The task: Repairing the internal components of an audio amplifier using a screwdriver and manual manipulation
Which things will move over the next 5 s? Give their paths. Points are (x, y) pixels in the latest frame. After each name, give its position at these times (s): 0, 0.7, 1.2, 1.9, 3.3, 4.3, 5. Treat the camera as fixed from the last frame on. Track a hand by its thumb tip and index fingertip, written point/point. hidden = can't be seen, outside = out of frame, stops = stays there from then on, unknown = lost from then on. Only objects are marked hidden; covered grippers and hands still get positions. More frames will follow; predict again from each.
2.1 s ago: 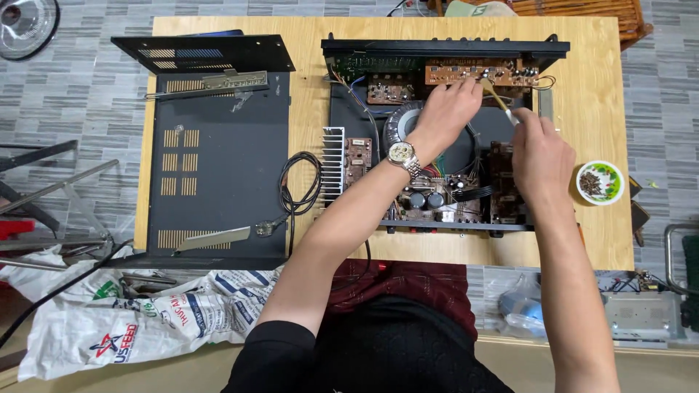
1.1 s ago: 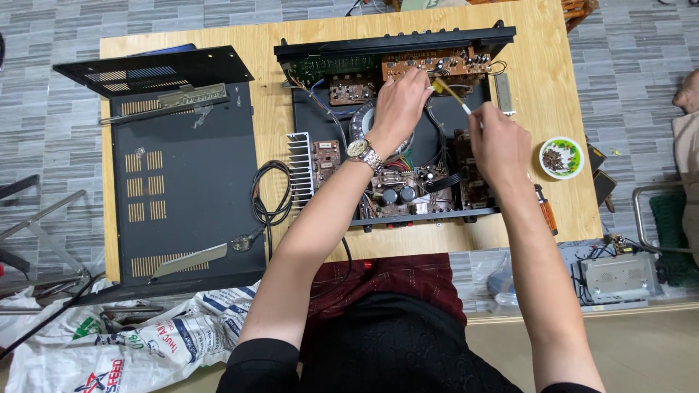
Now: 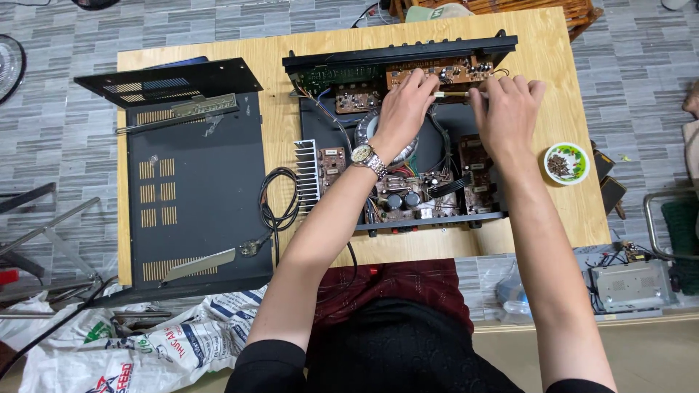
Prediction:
right hand: (471, 87)/(483, 95) (473, 87)/(488, 99) (476, 87)/(491, 94) (482, 89)/(490, 92) (485, 86)/(490, 92) (481, 92)/(487, 91) (480, 95)/(483, 91)

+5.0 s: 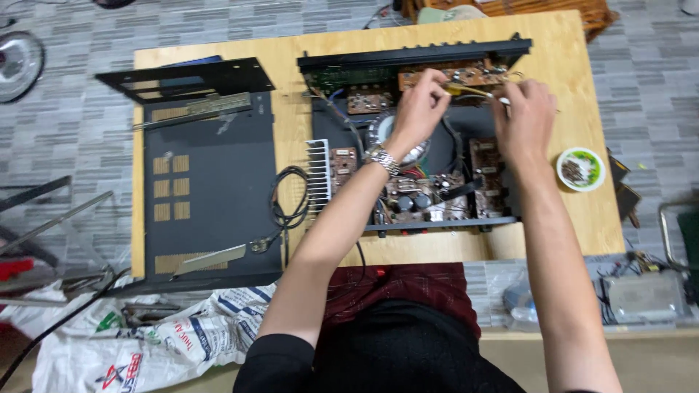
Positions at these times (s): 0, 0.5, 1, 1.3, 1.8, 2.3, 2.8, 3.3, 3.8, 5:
yellow and white cleaning brush: (500, 99) (498, 101) (492, 104) (486, 105) (490, 108) (491, 105) (492, 103) (492, 108) (495, 105) (486, 94)
left hand: (447, 96)/(447, 86) (448, 99)/(455, 90) (447, 103)/(453, 92) (448, 108)/(454, 90) (446, 106)/(450, 101) (447, 111)/(450, 104) (447, 109)/(450, 101) (447, 113)/(450, 102) (441, 109)/(440, 95) (448, 101)/(447, 96)
right hand: (493, 99)/(497, 95) (490, 100)/(500, 99) (484, 109)/(487, 102) (479, 109)/(483, 105) (474, 109)/(484, 108) (472, 105)/(482, 106) (473, 104)/(485, 107) (472, 109)/(484, 110) (483, 102)/(494, 108) (471, 91)/(477, 91)

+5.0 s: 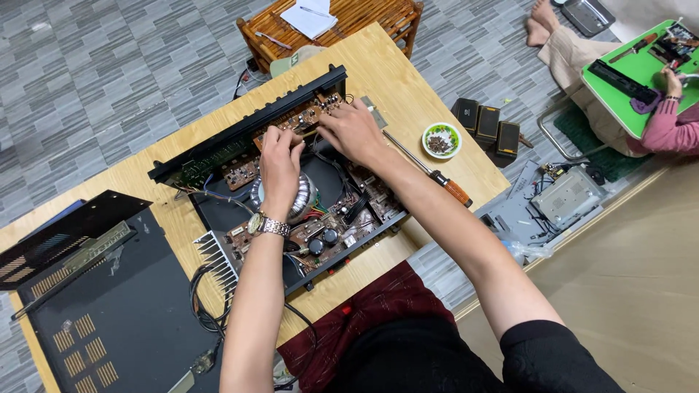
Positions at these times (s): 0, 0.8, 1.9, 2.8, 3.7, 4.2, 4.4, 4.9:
left hand: (302, 145)/(298, 143) (307, 145)/(296, 130) (305, 149)/(292, 130) (312, 152)/(306, 142) (307, 153)/(294, 135) (305, 151)/(297, 132) (308, 152)/(301, 137) (311, 151)/(305, 139)
right hand: (317, 128)/(323, 125) (319, 127)/(331, 129) (324, 122)/(329, 117) (319, 134)/(323, 128) (322, 122)/(328, 119) (318, 130)/(325, 122) (326, 120)/(338, 118) (323, 123)/(335, 122)

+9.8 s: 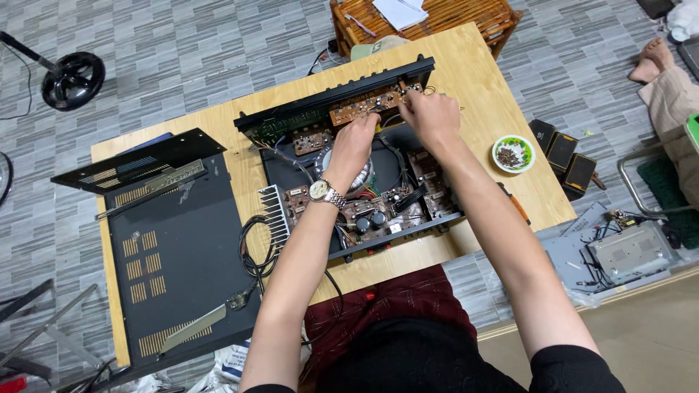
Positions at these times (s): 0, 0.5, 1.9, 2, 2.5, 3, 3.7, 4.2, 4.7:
yellow and white cleaning brush: (421, 118) (415, 119) (419, 117) (418, 117) (416, 117) (414, 114) stops
right hand: (401, 104)/(416, 108) (396, 105)/(409, 109) (400, 106)/(412, 106) (397, 107)/(412, 108) (393, 104)/(411, 106) (381, 118)/(400, 115) (381, 125)/(385, 121) stops

